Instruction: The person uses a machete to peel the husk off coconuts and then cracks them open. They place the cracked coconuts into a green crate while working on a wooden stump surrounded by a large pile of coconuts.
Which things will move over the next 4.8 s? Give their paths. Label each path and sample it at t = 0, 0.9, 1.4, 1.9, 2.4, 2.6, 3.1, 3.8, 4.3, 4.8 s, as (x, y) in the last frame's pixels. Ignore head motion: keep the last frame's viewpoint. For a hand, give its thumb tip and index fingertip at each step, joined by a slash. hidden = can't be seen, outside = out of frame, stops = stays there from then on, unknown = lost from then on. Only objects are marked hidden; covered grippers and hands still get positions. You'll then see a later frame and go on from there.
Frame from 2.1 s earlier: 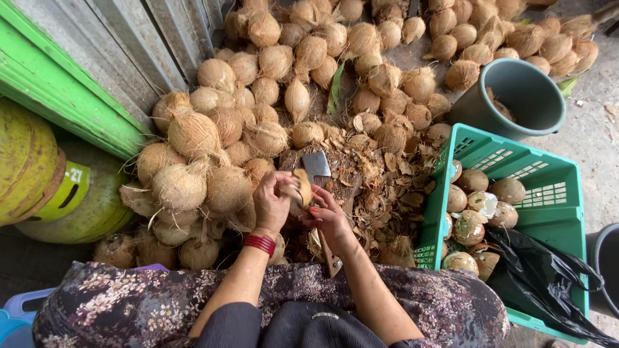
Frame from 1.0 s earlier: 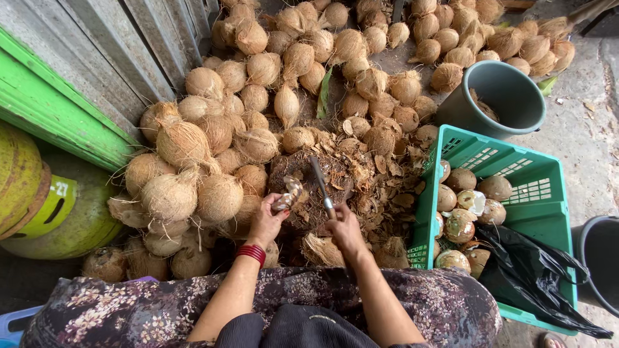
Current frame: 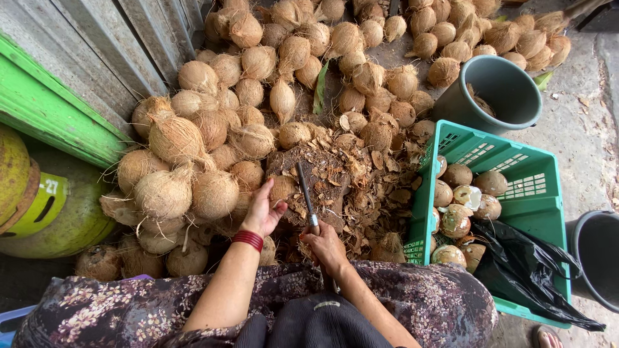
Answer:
machete with wooden handle: (312, 219) (314, 220) (309, 215) (315, 209) (312, 203) (314, 205) (309, 225) (305, 223) (310, 210) (313, 211)
left hand: (272, 178)/(279, 185) (269, 181)/(272, 176) (270, 180)/(272, 172) (272, 176)/(274, 170) (284, 195)/(281, 188) (280, 193)/(279, 179) (272, 187)/(270, 164) (262, 177)/(271, 171) (262, 181)/(267, 175) (266, 182)/(267, 176)
right hand: (304, 236)/(305, 237) (306, 240)/(307, 238) (306, 232)/(304, 231) (313, 228)/(312, 226) (316, 229)/(325, 212) (318, 226)/(326, 214) (304, 241)/(308, 242) (303, 240)/(300, 238) (306, 231)/(306, 231) (304, 231)/(306, 231)

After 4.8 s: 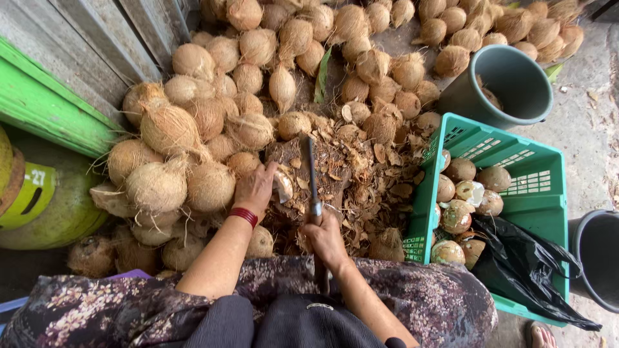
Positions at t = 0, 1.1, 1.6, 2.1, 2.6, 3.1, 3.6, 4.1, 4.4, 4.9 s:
machete with wooden handle: (315, 206) (333, 207) (334, 205) (377, 256) (333, 314) (312, 306) (320, 307) (310, 303) stops
small white coconut piece: hidden hidden hidden (287, 209) (287, 240) (302, 246) (307, 243) (296, 245) stops
left hand: (267, 174)/(267, 168) (290, 229)/(285, 237) (300, 245)/(298, 236) (283, 208)/(297, 186) (277, 224)/(304, 201) (280, 221)/(320, 233) (309, 204)/(345, 199) (299, 215)/(310, 240) (297, 216)/(305, 239) (294, 216)/(304, 236)
right hand: (306, 226)/(308, 227) (322, 214)/(327, 204) (326, 214)/(323, 203) (362, 249)/(351, 208) (305, 340)/(308, 229) (292, 325)/(317, 222) (293, 334)/(318, 225) (290, 325)/(310, 236) (291, 321)/(313, 234) (295, 318)/(312, 231)

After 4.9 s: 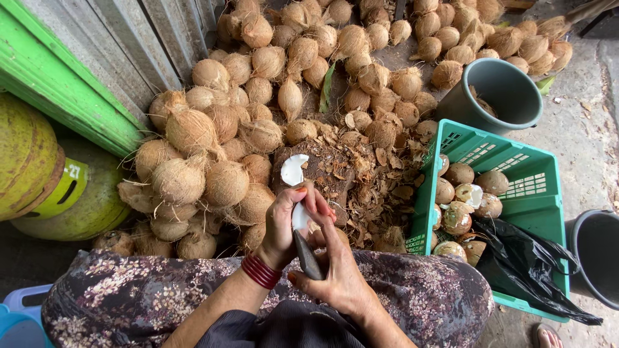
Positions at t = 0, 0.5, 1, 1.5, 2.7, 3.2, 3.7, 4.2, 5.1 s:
machete with wooden handle: (310, 263) (306, 252) (309, 240) (311, 237) (306, 263) (305, 263) (310, 262) (311, 263) (352, 230)
small white coconut piece: (299, 217) (294, 209) (293, 205) (296, 204) (298, 215) (299, 218) (298, 219) (295, 215) (267, 196)
left hand: (297, 190)/(305, 209) (290, 183)/(297, 199) (287, 182)/(293, 197) (293, 182)/(304, 188) (298, 193)/(302, 209) (298, 194)/(302, 210) (296, 196)/(302, 212) (292, 193)/(302, 210) (262, 188)/(261, 186)
right hand: (297, 277)/(313, 207) (294, 264)/(307, 208) (295, 255)/(304, 202) (307, 255)/(316, 193) (296, 282)/(326, 201) (295, 284)/(315, 208) (298, 285)/(310, 213) (304, 281)/(308, 211) (342, 215)/(341, 213)

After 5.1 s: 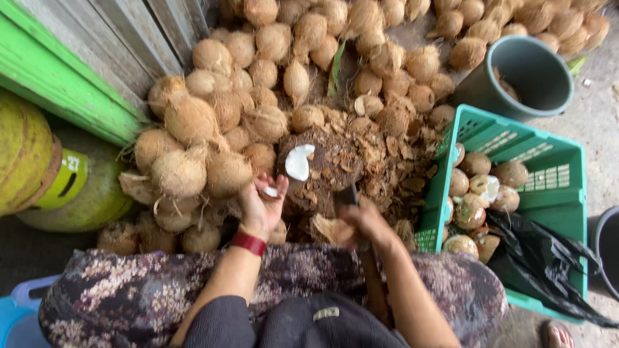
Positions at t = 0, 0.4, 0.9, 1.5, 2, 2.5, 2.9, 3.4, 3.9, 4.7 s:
machete with wooden handle: (358, 228) (344, 209) (334, 212) (327, 217) (327, 201) (322, 215) (312, 209) (336, 203) (347, 197) (335, 195)
cracked coconut half: (299, 162) (299, 162) (296, 163) (293, 159) (417, 153) (508, 202) stops
whole pale husked coconut: (179, 172) (179, 172) (179, 172) (179, 172) (179, 172) (179, 172) (183, 163) (164, 158) (247, 160) (288, 158)
left hand: (265, 184)/(263, 181) (304, 152)/(307, 142) (285, 162)/(277, 147) (286, 170)/(287, 153) (423, 157)/(415, 139) (291, 170)/(286, 135) (208, 191)/(176, 148) (213, 169)/(183, 122) (263, 177)/(228, 132) (306, 180)/(297, 137)
right hand: (347, 213)/(346, 210) (343, 208)/(334, 208) (330, 223)/(328, 221) (319, 226)/(317, 226) (317, 225)/(314, 224) (312, 227)/(319, 223) (305, 226)/(307, 223) (328, 213)/(328, 212) (336, 208)/(335, 211) (325, 207)/(325, 204)

